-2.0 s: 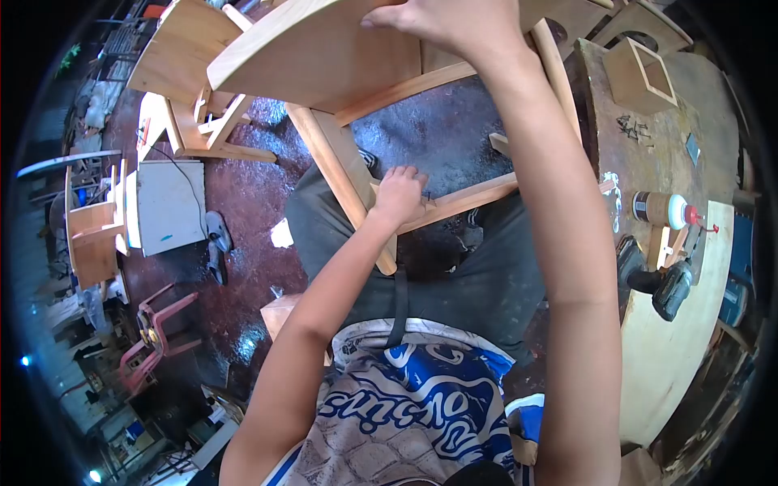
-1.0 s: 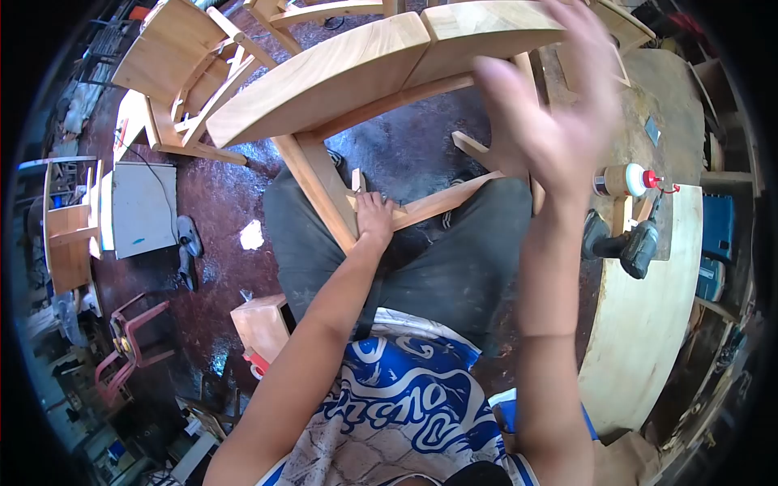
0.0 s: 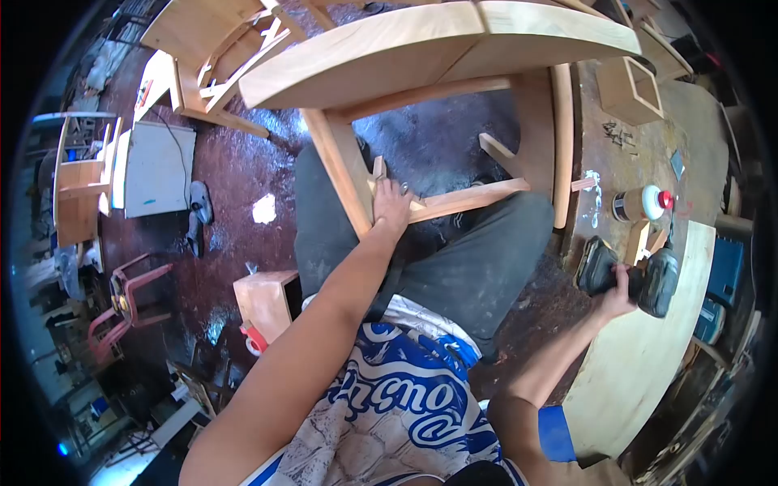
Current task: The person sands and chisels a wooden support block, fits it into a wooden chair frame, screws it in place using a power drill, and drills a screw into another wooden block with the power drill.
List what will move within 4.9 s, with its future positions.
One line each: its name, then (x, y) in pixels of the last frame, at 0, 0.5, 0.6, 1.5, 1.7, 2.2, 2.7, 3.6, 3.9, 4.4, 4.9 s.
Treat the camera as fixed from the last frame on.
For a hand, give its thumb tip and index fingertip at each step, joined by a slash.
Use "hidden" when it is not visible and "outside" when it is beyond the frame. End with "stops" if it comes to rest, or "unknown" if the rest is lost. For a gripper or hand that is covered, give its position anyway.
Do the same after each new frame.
cordless power drill: (632, 278) (626, 281) (633, 288) (450, 140) (461, 150) (457, 157) (453, 154) (450, 149) (450, 148) (448, 144) (448, 141)
right hand: (622, 263)/(625, 265) (619, 266)/(633, 266) (626, 274)/(638, 273) (453, 156)/(456, 157) (464, 167)/(465, 166) (466, 173)/(467, 173) (466, 170)/(468, 171) (463, 166)/(464, 166) (462, 164)/(462, 164) stops

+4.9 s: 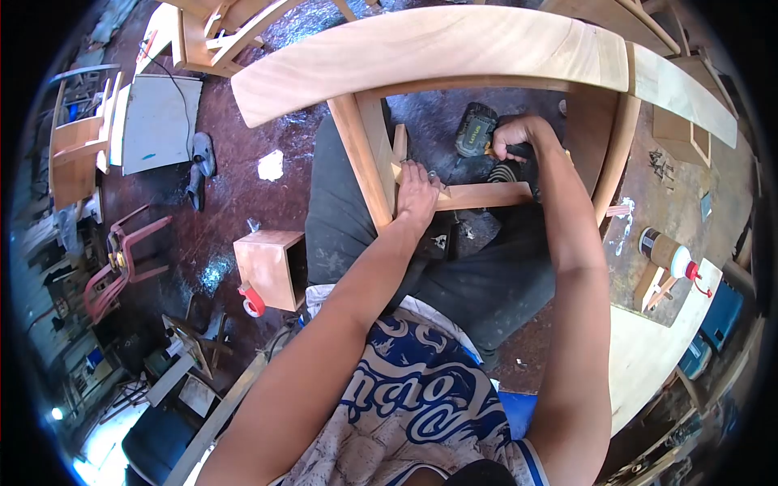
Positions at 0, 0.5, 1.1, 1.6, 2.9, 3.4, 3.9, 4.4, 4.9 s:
wooden chair frame: (468, 83) (471, 84) (479, 103) (477, 106) (474, 88) (469, 83) (468, 83) (467, 84) (466, 100)
right hand: (502, 160)/(496, 158) (506, 161)/(499, 159) (504, 164)/(507, 164) (505, 165)/(508, 164) (507, 162)/(502, 159) (477, 150)/(480, 151) (470, 148)/(471, 154) (470, 150)/(470, 154) (472, 154)/(472, 155)

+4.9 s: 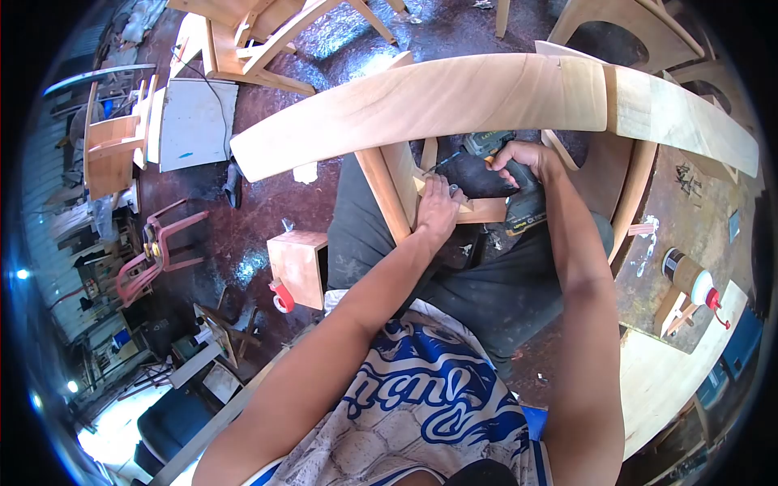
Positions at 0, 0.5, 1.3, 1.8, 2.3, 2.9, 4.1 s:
right hand: (492, 167)/(492, 169) (493, 169)/(494, 170) (490, 172)/(489, 172) (489, 172)/(487, 173) (489, 174)/(487, 172) (487, 173)/(488, 173) (513, 176)/(513, 174)

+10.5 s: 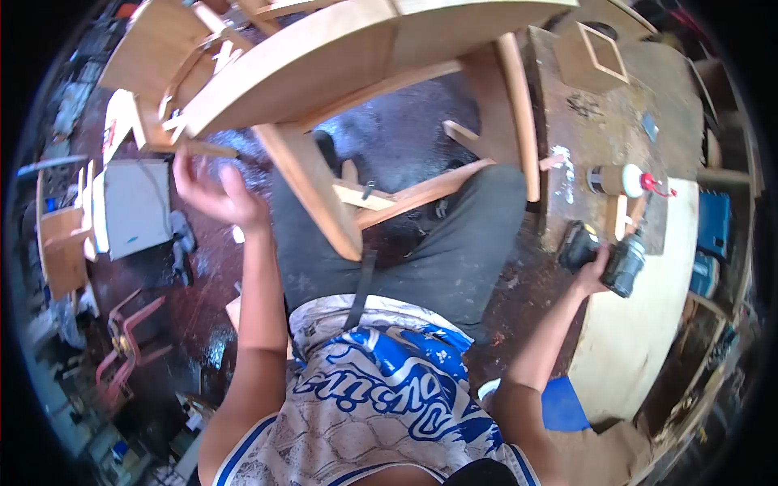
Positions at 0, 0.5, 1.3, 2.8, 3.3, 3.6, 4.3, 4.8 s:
wooden chair frame: (383, 89) (374, 87) (365, 67) (346, 107) (287, 120) (308, 104) stops
angled wooden support block: (362, 196) (358, 197) (350, 175) (425, 181) (392, 100) (417, 86) stops
left hand: (231, 161)/(184, 151) (177, 82)/(199, 57) (194, 22)/(217, 14) (207, 131)/(203, 128) (194, 187)/(190, 194) (242, 161)/(226, 161) (512, 233)/(513, 224) (527, 267)/(527, 261)
right hand: (606, 244)/(606, 248) (608, 234)/(609, 240) (317, 236)/(328, 193) (417, 222)/(459, 206) (405, 120)/(441, 92) (460, 118)/(478, 99) (620, 241)/(623, 235) (611, 237)/(613, 238)

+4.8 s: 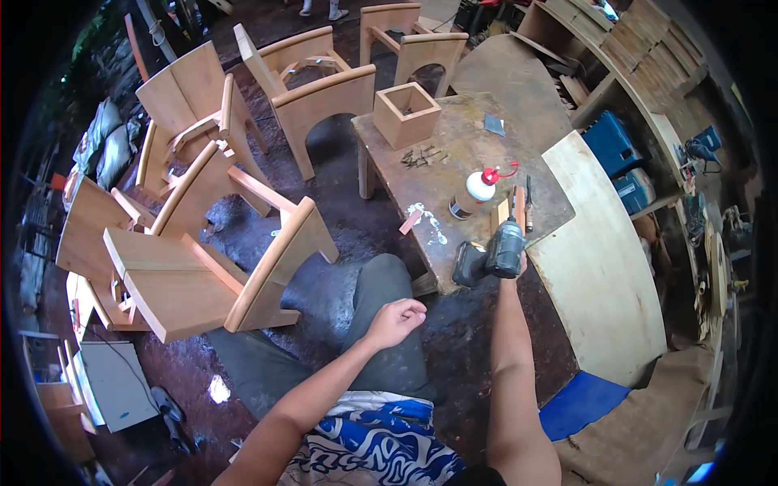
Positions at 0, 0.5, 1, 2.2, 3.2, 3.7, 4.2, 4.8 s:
angled wooden support block: (503, 213) (437, 326) (385, 300) (389, 315) (394, 314) (392, 312) (392, 312) (414, 273)
left hand: (422, 316)/(422, 312) (392, 298)/(398, 291) (381, 307)/(366, 284) (392, 330)/(389, 305) (390, 334)/(384, 309) (388, 333)/(382, 309) (388, 332)/(381, 308) (412, 287)/(403, 265)
right hand: (503, 241)/(508, 240) (438, 353)/(453, 339) (432, 243)/(427, 233) (452, 228)/(457, 228) (525, 176)/(521, 174) (519, 175)/(513, 173) (519, 197)/(511, 191) (484, 258)/(496, 256)

